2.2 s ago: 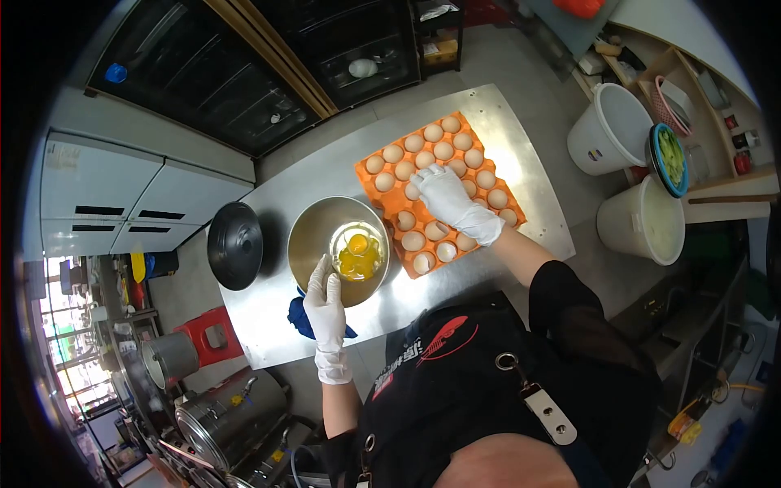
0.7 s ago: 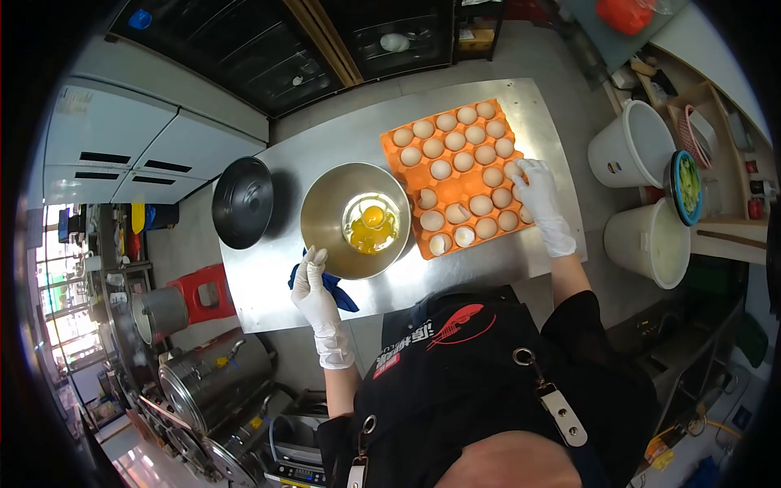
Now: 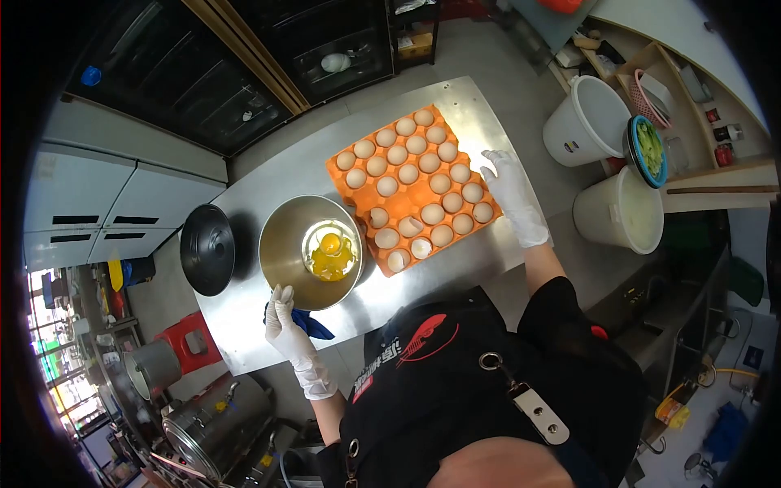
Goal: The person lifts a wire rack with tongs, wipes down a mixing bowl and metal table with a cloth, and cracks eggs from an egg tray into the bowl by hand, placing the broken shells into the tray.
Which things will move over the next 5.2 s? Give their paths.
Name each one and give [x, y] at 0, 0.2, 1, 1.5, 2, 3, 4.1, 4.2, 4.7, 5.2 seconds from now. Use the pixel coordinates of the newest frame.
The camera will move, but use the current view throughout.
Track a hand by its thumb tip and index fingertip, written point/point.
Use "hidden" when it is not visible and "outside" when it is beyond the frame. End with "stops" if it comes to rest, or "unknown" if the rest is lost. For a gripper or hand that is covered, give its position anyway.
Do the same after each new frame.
pale brown egg: [387, 185] [387, 185] [387, 185] [387, 185] [387, 185] [385, 185] [356, 225] [355, 225] [336, 226] [310, 254]
left hand: [276, 301]/[278, 288] [278, 301]/[279, 287] [283, 303]/[284, 289] [283, 308]/[284, 294] [283, 310]/[284, 297] [270, 303]/[271, 289] [355, 291]/[349, 276] [355, 291]/[350, 278] [345, 288]/[332, 272] [300, 273]/[291, 248]

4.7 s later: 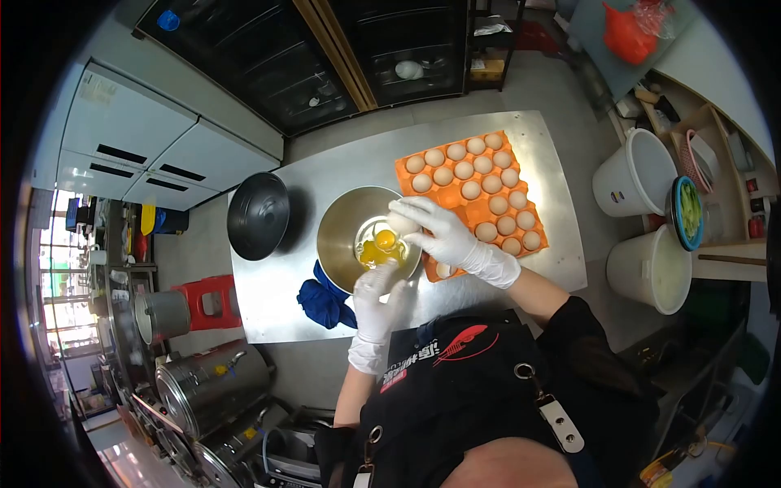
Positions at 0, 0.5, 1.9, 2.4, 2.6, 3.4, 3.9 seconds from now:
pale brown egg: [404, 221] [371, 241] [363, 239] [362, 239] [361, 244] [456, 217] [456, 217]
brown egg: [471, 189] [471, 189] [471, 189] [471, 189] [471, 189] [471, 186] [418, 212]
left hand: [396, 280]/[389, 262] [359, 256]/[358, 230] [337, 251]/[328, 224] [342, 255]/[329, 227] [352, 256]/[347, 234] [363, 246]/[352, 227] [355, 259]/[346, 241]
right hand: [407, 238]/[393, 210] [366, 242]/[360, 242] [382, 253]/[353, 227] [372, 246]/[363, 221] [373, 252]/[363, 226] [476, 190]/[472, 185] [426, 226]/[413, 201]

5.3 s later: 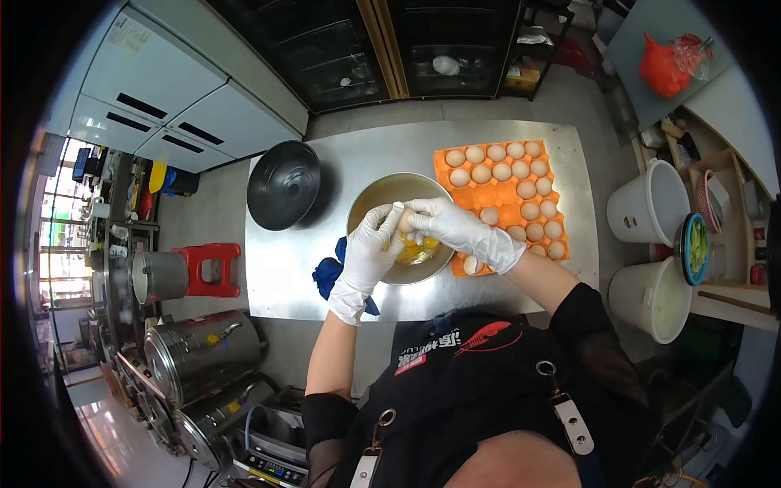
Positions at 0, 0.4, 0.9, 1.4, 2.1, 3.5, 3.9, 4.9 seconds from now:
brown egg: [406, 221] [405, 218] [406, 212] [393, 193] [408, 220] [490, 214] stops
brown egg: [526, 189] [526, 189] [526, 189] [526, 189] [526, 189] [528, 187] [494, 199] [411, 221]
left hand: [398, 232]/[400, 205] [396, 228]/[400, 202] [390, 233]/[398, 208] [361, 222]/[363, 177] [371, 230]/[381, 191] [411, 228]/[406, 212] [389, 238]/[386, 225] [400, 230]/[407, 204]
right hand: [405, 218]/[399, 224] [403, 216]/[398, 222] [412, 215]/[398, 198] [411, 207]/[392, 176] [422, 231]/[413, 194] [535, 192]/[532, 187] [499, 214]/[495, 184] [411, 212]/[398, 214]

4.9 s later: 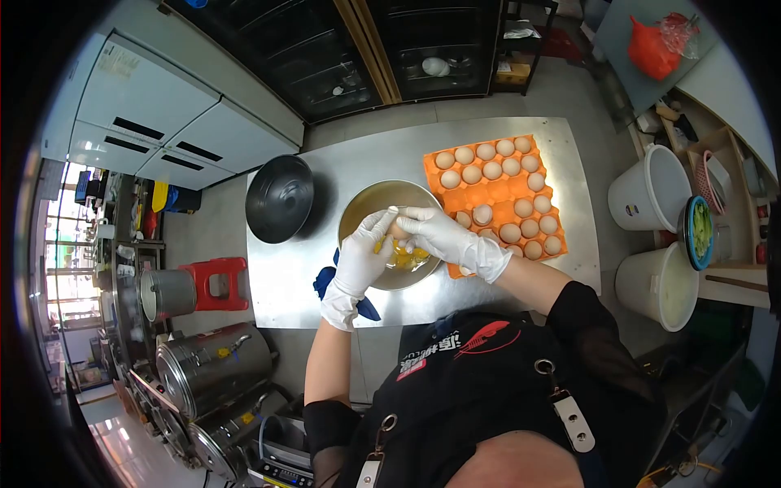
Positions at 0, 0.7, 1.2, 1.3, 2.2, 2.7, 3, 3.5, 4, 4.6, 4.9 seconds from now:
brown egg: [399, 227] [401, 222] [398, 215] [394, 212] [403, 224] [466, 205] [478, 216] [503, 219] hidden hidden hidden
brown egg: [536, 182] [536, 182] [536, 182] [536, 182] [536, 182] [536, 182] [536, 182] [536, 181] [463, 208] [445, 202] [421, 223]
left hand: [389, 237]/[393, 211] [388, 232]/[393, 209] [369, 236]/[377, 208] [363, 234]/[371, 201] [364, 232]/[359, 207] [388, 228]/[384, 205] [413, 212]/[411, 194] [448, 204]/[447, 184] [450, 260]/[442, 244] [430, 248]/[424, 231] [413, 237]/[415, 209]
right hand: [399, 219]/[387, 221] [399, 218]/[389, 222] [404, 227]/[392, 204] [405, 223]/[387, 201] [408, 232]/[400, 214] [467, 217]/[462, 195] [479, 220]/[477, 203] [532, 186]/[542, 176] [473, 214]/[460, 193] [453, 206]/[439, 192] [423, 219]/[408, 214]

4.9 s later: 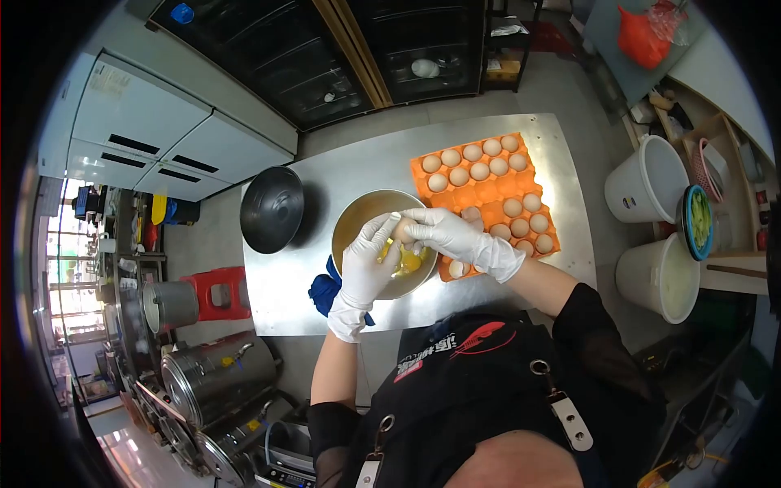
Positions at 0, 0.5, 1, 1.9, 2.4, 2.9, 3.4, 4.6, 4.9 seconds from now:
brown egg: [405, 229] [393, 234] [386, 227] [396, 240] [403, 230] [474, 227] stops
brown egg: [459, 176] [459, 176] [459, 176] [459, 176] [459, 176] [459, 176] [458, 175] [393, 229] [388, 237]
pale brown egg: [437, 182] [437, 182] [437, 182] [437, 182] [437, 182] [437, 182] [434, 179] [366, 255] [368, 258]
left hand: [397, 243]/[397, 216] [384, 246]/[384, 220] [368, 251]/[370, 227] [364, 258]/[368, 237] [385, 246]/[375, 220] [432, 180]/[428, 172] [440, 185]/[430, 177] [384, 245]/[375, 220] [379, 249]/[376, 222]
right hand: [406, 225]/[392, 221] [387, 237]/[380, 237] [392, 238]/[375, 216] [403, 251]/[392, 228] [411, 235]/[402, 221] [464, 181]/[459, 170] [464, 178]/[460, 171] [397, 223]/[384, 219] [389, 231]/[377, 230]

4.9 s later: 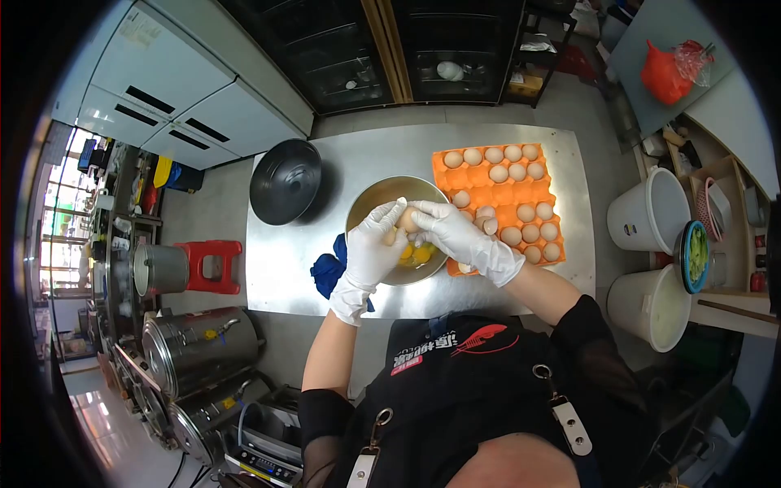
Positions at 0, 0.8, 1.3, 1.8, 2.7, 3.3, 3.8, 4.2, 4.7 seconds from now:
brown egg: [410, 220] [403, 222] [401, 203] [403, 213] [406, 231] [479, 191] stops
pale brown egg: [388, 237] [380, 241] hidden hidden [378, 242] [381, 247] [413, 226] [454, 206] [416, 209]
left hand: [401, 229]/[402, 201] [391, 233]/[394, 208] [371, 234]/[376, 213] [368, 232]/[374, 208] [389, 232]/[390, 209] [366, 212]/[382, 207] [374, 203]/[408, 196] [405, 228]/[420, 230] [404, 223]/[401, 192]
right hand: [412, 213]/[399, 212] [403, 219]/[392, 216] [408, 214]/[391, 192] [420, 224]/[397, 202] [418, 222]/[395, 219] [483, 197]/[480, 177] [415, 243]/[408, 208] [455, 224]/[448, 190] [422, 201]/[406, 201]

